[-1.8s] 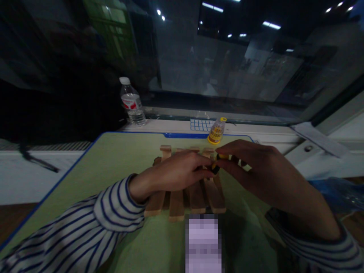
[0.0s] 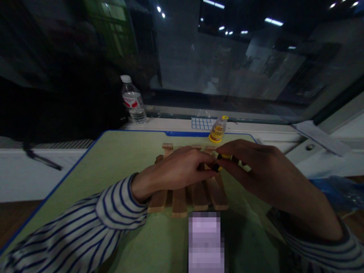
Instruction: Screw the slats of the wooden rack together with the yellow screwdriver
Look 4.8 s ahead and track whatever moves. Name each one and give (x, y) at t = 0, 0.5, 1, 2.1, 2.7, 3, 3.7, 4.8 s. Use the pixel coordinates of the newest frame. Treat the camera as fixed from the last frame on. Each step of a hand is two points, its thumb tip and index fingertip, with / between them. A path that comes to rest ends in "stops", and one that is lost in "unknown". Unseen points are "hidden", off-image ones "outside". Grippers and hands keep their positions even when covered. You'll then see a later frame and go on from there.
left hand: (216, 174)/(216, 172) (216, 175)/(213, 174) (215, 174)/(215, 175) (202, 170)/(205, 143) (206, 172)/(203, 147) stops
right hand: (224, 163)/(216, 158) (228, 165)/(214, 153) (226, 164)/(218, 161) (227, 164)/(217, 151) (230, 163)/(216, 149) (227, 166)/(214, 156) (225, 170)/(219, 160) (231, 170)/(214, 158)

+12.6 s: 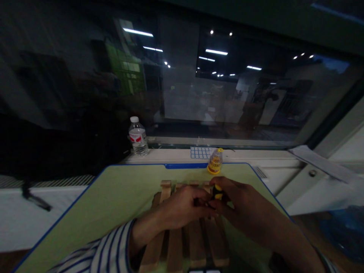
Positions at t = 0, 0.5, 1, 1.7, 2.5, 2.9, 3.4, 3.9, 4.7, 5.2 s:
yellow and black screwdriver: (217, 193) (217, 196) stops
right hand: (214, 201)/(208, 189) (222, 200)/(209, 189) (219, 202)/(212, 196) (219, 203)/(213, 192) (218, 203)/(215, 192) (217, 202)/(214, 192) (220, 206)/(211, 198) (221, 205)/(216, 202) (218, 203)/(217, 202) (221, 205)/(211, 195)

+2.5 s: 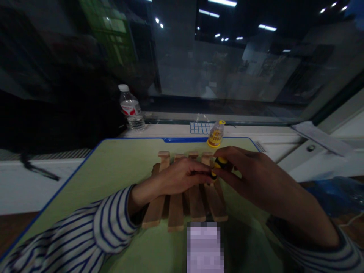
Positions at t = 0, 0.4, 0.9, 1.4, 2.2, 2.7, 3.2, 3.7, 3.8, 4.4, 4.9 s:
right hand: (218, 172)/(215, 162) (216, 170)/(214, 161) (219, 173)/(210, 167) (221, 173)/(216, 171) (218, 171)/(216, 171) (220, 173)/(210, 164) (219, 170)/(210, 157) (219, 169)/(213, 156) (219, 169)/(213, 156) (222, 170)/(210, 157) (220, 171)/(214, 160)

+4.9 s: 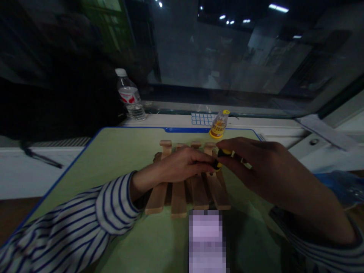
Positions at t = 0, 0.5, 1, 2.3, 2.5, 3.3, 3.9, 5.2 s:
right hand: (224, 160)/(217, 149) (223, 160)/(217, 150) (225, 164)/(214, 154) (221, 164)/(216, 153) (224, 166)/(215, 156) (224, 160)/(220, 150) (228, 162)/(217, 141) (227, 161)/(216, 150)

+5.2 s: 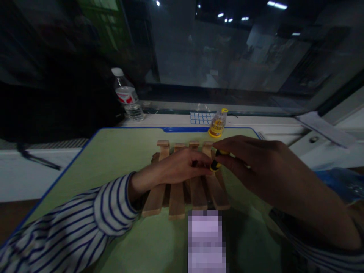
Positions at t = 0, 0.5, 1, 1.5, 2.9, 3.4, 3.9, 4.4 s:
right hand: (225, 161)/(214, 150) (223, 158)/(209, 149) (226, 160)/(211, 152) (223, 159)/(220, 149) (224, 158)/(212, 151) (222, 157)/(220, 149) (225, 163)/(211, 150) (224, 162)/(206, 152)

